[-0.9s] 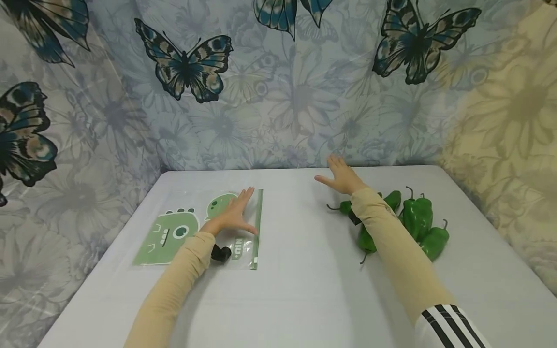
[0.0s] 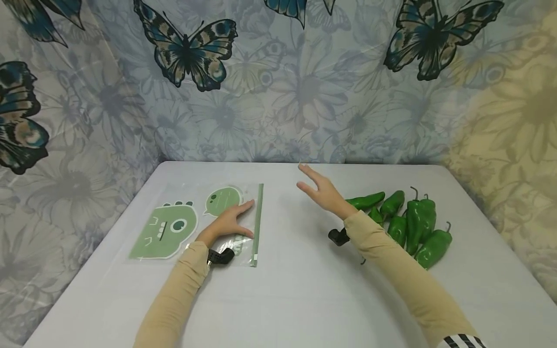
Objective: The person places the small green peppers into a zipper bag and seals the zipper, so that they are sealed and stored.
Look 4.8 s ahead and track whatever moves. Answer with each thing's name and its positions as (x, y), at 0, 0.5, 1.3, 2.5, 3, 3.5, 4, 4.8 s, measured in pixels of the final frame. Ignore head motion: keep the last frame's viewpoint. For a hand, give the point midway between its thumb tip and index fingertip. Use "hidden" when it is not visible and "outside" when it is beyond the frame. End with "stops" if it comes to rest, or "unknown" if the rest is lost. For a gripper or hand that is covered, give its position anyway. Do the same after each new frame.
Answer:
left hand: (261, 218) (261, 222) (262, 223) (262, 222) (263, 221) (263, 219) (263, 216) (255, 208)
right hand: (307, 172) (293, 194) (277, 209) (271, 210) (261, 225) (261, 221) (264, 218) (265, 220)

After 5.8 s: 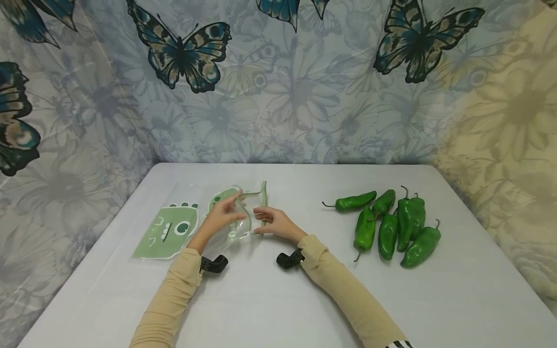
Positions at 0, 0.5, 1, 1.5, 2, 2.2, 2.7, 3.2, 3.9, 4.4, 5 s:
left hand: (251, 202) (250, 201) (249, 201) (243, 197) (237, 197) (235, 197) (237, 200) (237, 198) (237, 199) (234, 194) (236, 195)
right hand: (261, 221) (262, 218) (263, 214) (266, 208) (267, 210) (268, 207) (275, 206) (311, 197) (372, 200) (374, 221) (376, 237)

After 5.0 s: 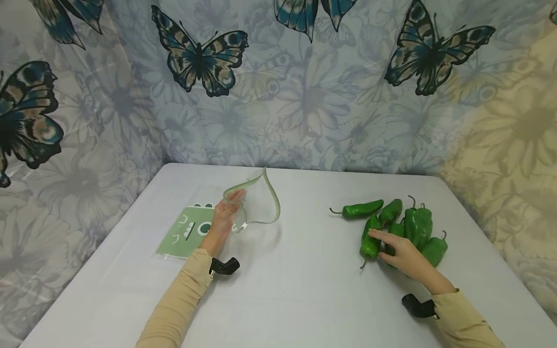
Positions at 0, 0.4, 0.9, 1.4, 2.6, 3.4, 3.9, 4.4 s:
plump green pepper: (371, 239) (370, 239) (373, 240) (370, 240) (355, 232) (346, 225) (339, 209) (331, 202)
right hand: (383, 245) (378, 250) (381, 250) (380, 246) (370, 234) (364, 223) (357, 211) (351, 203)

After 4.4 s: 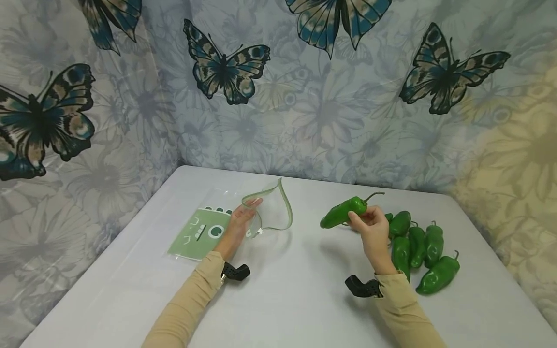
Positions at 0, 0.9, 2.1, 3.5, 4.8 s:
plump green pepper: (344, 212) (300, 204) (275, 219) (269, 225) (261, 235)
right hand: (362, 215) (319, 203) (290, 219) (288, 220) (285, 225)

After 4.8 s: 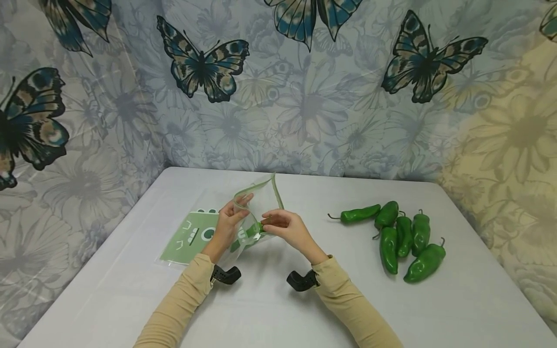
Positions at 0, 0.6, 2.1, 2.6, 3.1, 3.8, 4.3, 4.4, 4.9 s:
plump green pepper: (247, 234) (244, 234) (231, 238) (225, 237) stops
left hand: (255, 202) (255, 203) (250, 201) (251, 202) (252, 203) (251, 199) (248, 197) stops
right hand: (271, 222) (270, 220) (270, 223) (265, 231) (267, 228) (312, 207) (337, 205) (339, 204) (351, 203)

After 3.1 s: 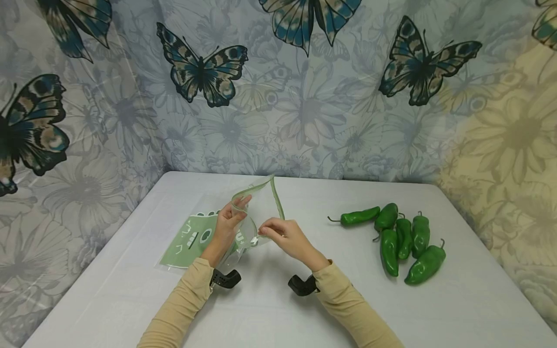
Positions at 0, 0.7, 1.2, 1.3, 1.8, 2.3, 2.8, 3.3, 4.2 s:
left hand: (252, 207) (251, 203) (248, 200) stops
right hand: (268, 231) (312, 210) (336, 208) (339, 207) (350, 205) (352, 212) (356, 218) stops

